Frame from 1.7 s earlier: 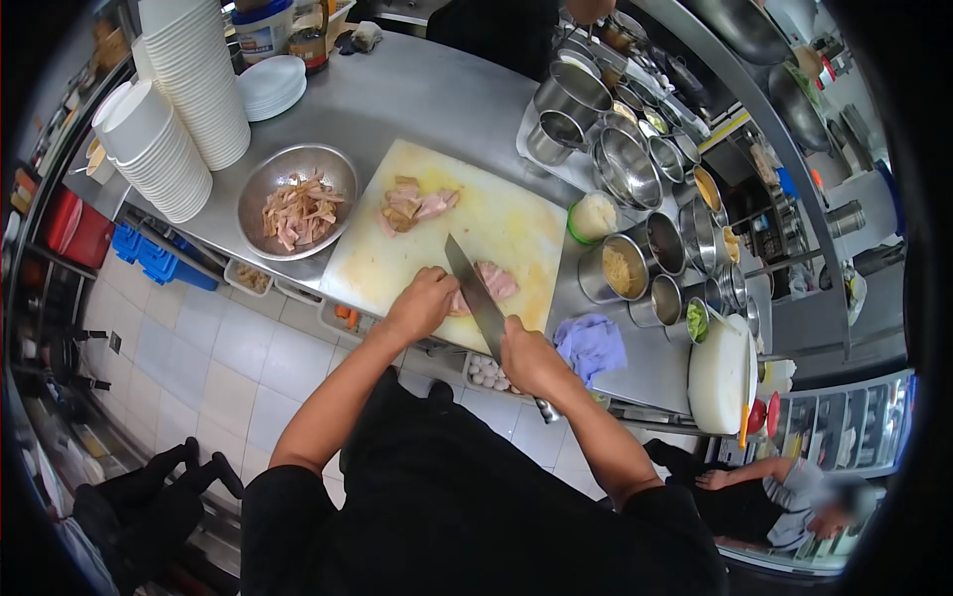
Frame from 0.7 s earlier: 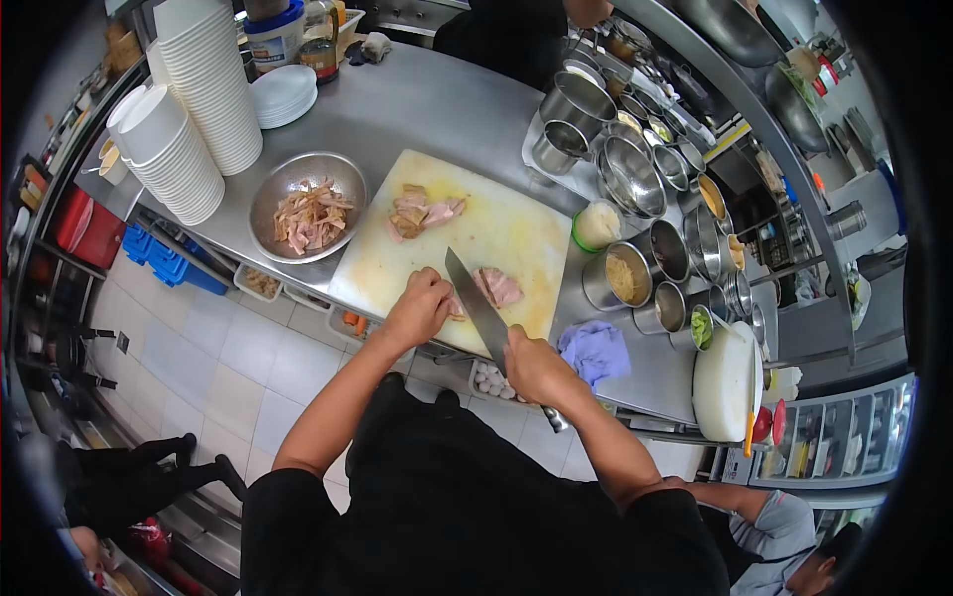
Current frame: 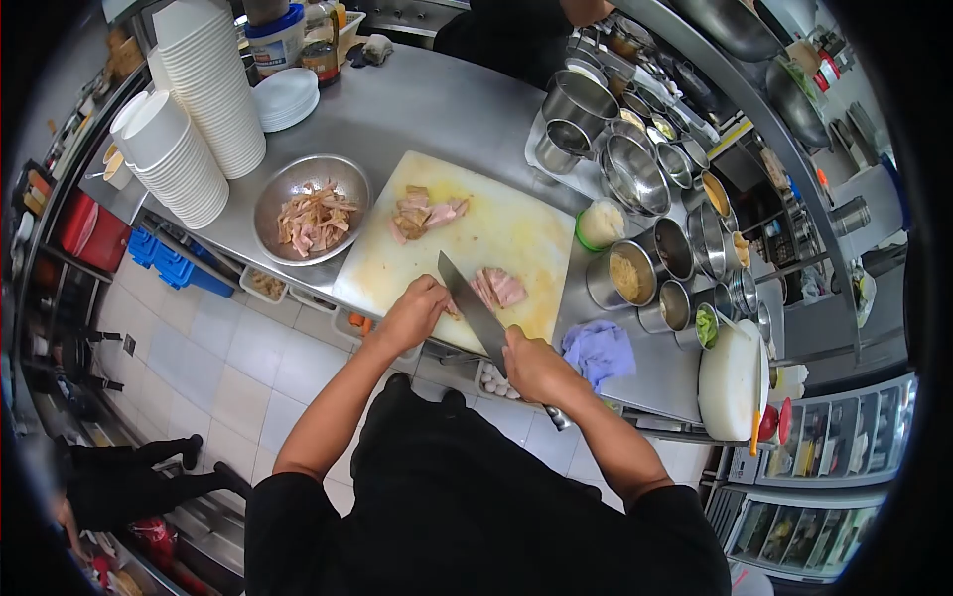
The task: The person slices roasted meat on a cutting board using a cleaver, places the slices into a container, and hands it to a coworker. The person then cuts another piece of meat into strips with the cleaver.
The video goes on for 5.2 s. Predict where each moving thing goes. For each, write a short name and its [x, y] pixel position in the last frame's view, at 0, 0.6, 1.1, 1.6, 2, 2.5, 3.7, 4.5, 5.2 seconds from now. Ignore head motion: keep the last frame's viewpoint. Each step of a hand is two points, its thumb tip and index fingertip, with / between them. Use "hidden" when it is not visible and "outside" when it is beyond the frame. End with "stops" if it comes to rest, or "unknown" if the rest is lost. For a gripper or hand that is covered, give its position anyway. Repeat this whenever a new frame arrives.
steel cleaver: [481, 317] [488, 320] [465, 330] [473, 303] [524, 313] [517, 316] [492, 314] [500, 317] [491, 324]
piece of roasted meat: [450, 308] [447, 301] [447, 301] [494, 232] [442, 284] [459, 302] [470, 298] [463, 304] [462, 307]
left hand: [444, 301]/[445, 300] [456, 264]/[459, 255] [504, 304]/[533, 297] [530, 311]/[545, 280] [457, 299]/[448, 265] [465, 315]/[467, 281] [472, 298]/[473, 295] [460, 319]/[466, 293] [460, 319]/[465, 295]
right hand: [513, 354]/[516, 348] [507, 351]/[515, 347] [461, 374]/[464, 366] [484, 365]/[482, 351] [536, 362]/[534, 354] [550, 357]/[547, 350] [514, 358]/[517, 350] [527, 364]/[534, 359] [516, 372]/[519, 360]

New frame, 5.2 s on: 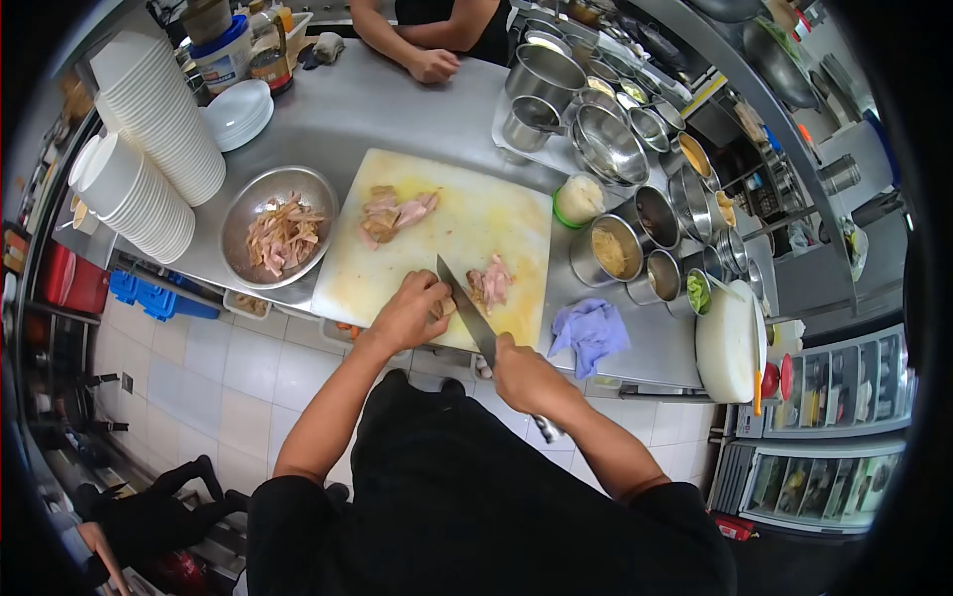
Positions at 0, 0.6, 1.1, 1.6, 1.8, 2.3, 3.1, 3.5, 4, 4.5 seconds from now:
steel cleaver: [475, 322] [510, 306] [505, 319] [487, 308] [489, 310] [486, 302] [485, 309] [478, 298] [473, 297] [485, 313]
piece of roasted meat: [444, 305] [458, 290] [444, 300] [448, 292] [453, 290] [453, 290] [450, 289] [450, 288] [447, 289] [425, 304]
left hand: [443, 319]/[444, 294] [447, 300]/[459, 287] [460, 276]/[459, 273] [450, 288]/[452, 283] [449, 288]/[451, 284] [447, 287]/[450, 284] [445, 290]/[449, 287] [445, 290]/[448, 289] [443, 288]/[445, 287] [424, 316]/[420, 283]
right hand: [506, 369]/[508, 355] [532, 341]/[542, 341] [528, 353]/[534, 350] [525, 350]/[525, 342] [532, 358]/[528, 348] [523, 350]/[524, 337] [521, 354]/[527, 342] [515, 343]/[519, 334] [506, 340]/[512, 331] [511, 345]/[522, 340]

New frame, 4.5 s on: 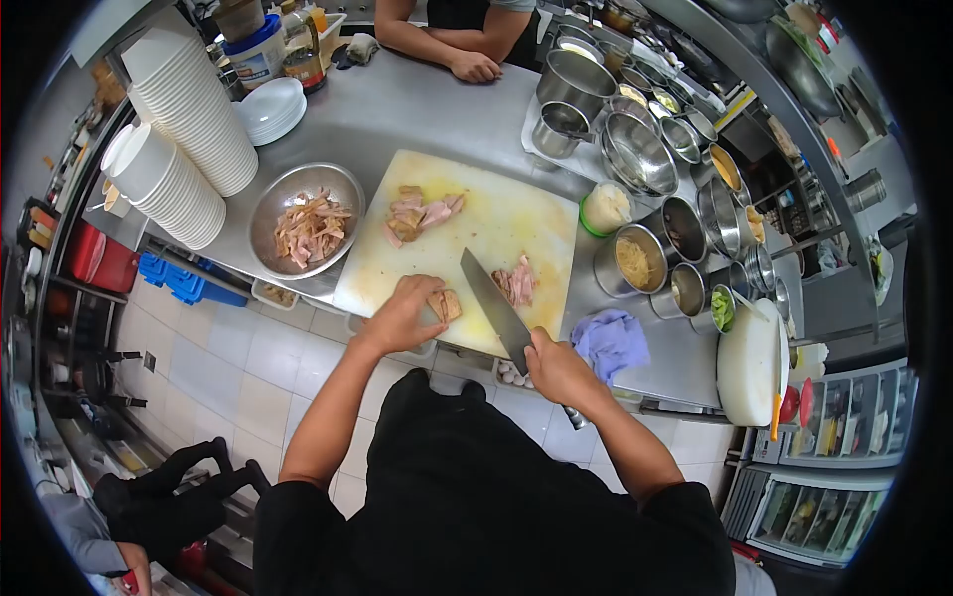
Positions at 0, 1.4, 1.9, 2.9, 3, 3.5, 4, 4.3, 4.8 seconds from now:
steel cleaver: [502, 316] [508, 321] [498, 321] [469, 314] [463, 315] [521, 302] [511, 310] [511, 312] [501, 317]
piece of roasted meat: [444, 304] [458, 297] [453, 296] [442, 300] [443, 300] [474, 288] [472, 299] stops
left hand: [443, 316]/[440, 283] [452, 294]/[452, 285] [444, 295]/[445, 287] [438, 294]/[440, 288] [434, 298]/[435, 293] [467, 309]/[463, 286] [463, 308]/[462, 293] [456, 301]/[461, 290] [461, 294]/[462, 289]
right hand: [526, 350]/[537, 345] [535, 357]/[544, 357] [533, 361]/[540, 355] [507, 355]/[508, 345] [500, 355]/[501, 345] [539, 335]/[550, 332] [531, 346]/[541, 337] [540, 351]/[547, 343] [545, 364]/[545, 352]

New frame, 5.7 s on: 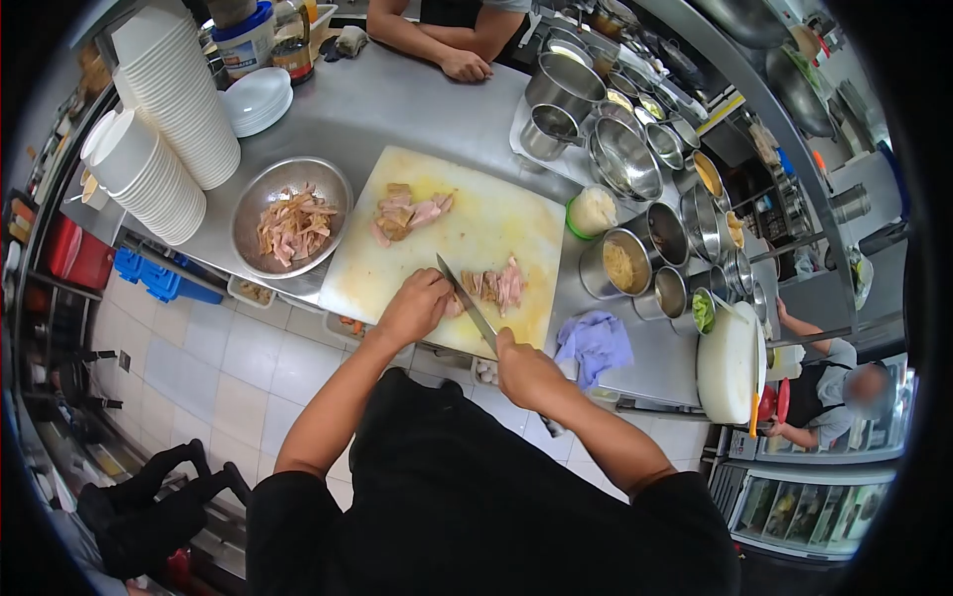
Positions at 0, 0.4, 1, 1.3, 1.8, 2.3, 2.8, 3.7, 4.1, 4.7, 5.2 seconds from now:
steel cleaver: [475, 314] [470, 311] [476, 323] [473, 314] [468, 315] [474, 308] [489, 316] [482, 318] [475, 319] [478, 324] [501, 310]
piece of roasted meat: [453, 304] [450, 303] [446, 307] [445, 306] [442, 306] [416, 309] [457, 310] [456, 310] [454, 311] [453, 307] [456, 297]
left hand: [446, 297]/[448, 293] [443, 296]/[445, 293] [438, 299]/[438, 296] [435, 298]/[435, 296] [433, 299]/[435, 297] [392, 291]/[395, 279] [447, 310]/[452, 300] [447, 306]/[450, 301] [444, 304]/[448, 300] stops
right hand: [515, 363]/[514, 350] [507, 357]/[508, 346] [508, 362]/[509, 350] [508, 353]/[508, 344] [503, 358]/[504, 347] [496, 343]/[507, 336] [520, 352]/[526, 344] [518, 364]/[518, 349] [512, 363]/[513, 351] [514, 368]/[516, 357] [525, 344]/[536, 342]

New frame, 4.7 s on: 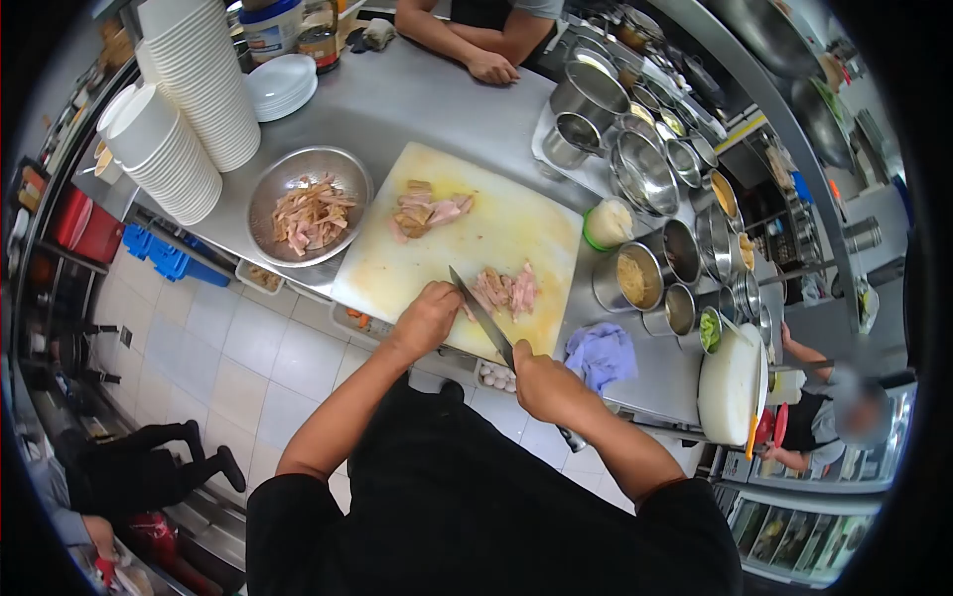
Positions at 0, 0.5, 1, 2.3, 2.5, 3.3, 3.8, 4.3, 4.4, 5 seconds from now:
steel cleaver: [491, 328] [514, 316] [573, 344] [418, 297] [383, 265] [551, 317] [551, 317] [545, 315] [540, 315] [525, 332]
pile of meat slices: [505, 291] [505, 291] [517, 286] [376, 225] [310, 207] stops
small chunk of roasted meat: [418, 191] [418, 191] [418, 191] [418, 191] [418, 191] [417, 187] [467, 239] [485, 283] [479, 289] [483, 305]
left hand: [453, 305]/[459, 301] [457, 306]/[460, 296] [532, 312]/[511, 263] [390, 213]/[381, 196] [304, 184]/[298, 171] [422, 191]/[413, 178] [472, 251]/[472, 232] [489, 298]/[483, 280] [483, 301]/[476, 281] [479, 306]/[485, 298]
right hand: [525, 375]/[526, 364] [537, 352]/[547, 350] [582, 364]/[575, 359] [433, 319]/[426, 312] [411, 302]/[406, 296] [557, 348]/[555, 354] [556, 351]/[559, 356] [552, 354]/[560, 357] [551, 359]/[558, 358] [546, 366]/[550, 365]

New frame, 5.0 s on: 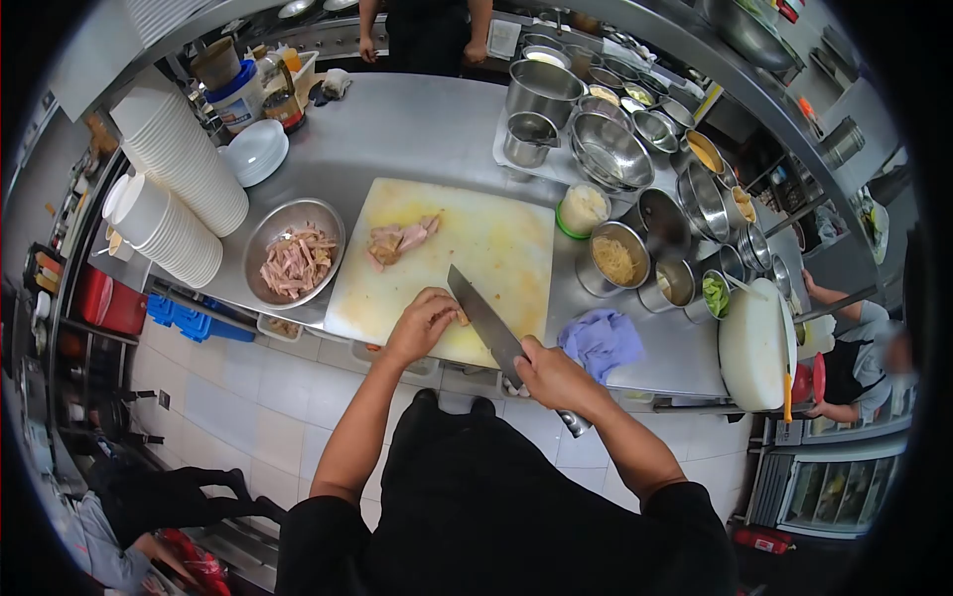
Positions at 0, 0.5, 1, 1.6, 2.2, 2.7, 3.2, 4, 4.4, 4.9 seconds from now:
steel cleaver: [494, 331] [496, 345] [487, 329] [483, 321] [509, 308] [509, 328] [499, 326] [497, 325] [489, 343] [486, 343]
right hand: [520, 361]/[528, 359] [531, 377]/[540, 373] [526, 367]/[533, 362] [523, 356]/[527, 350] [527, 347]/[540, 341] [548, 360]/[554, 351] [540, 361]/[542, 349] [525, 358]/[535, 350] [518, 377]/[528, 367] [517, 378]/[521, 370]

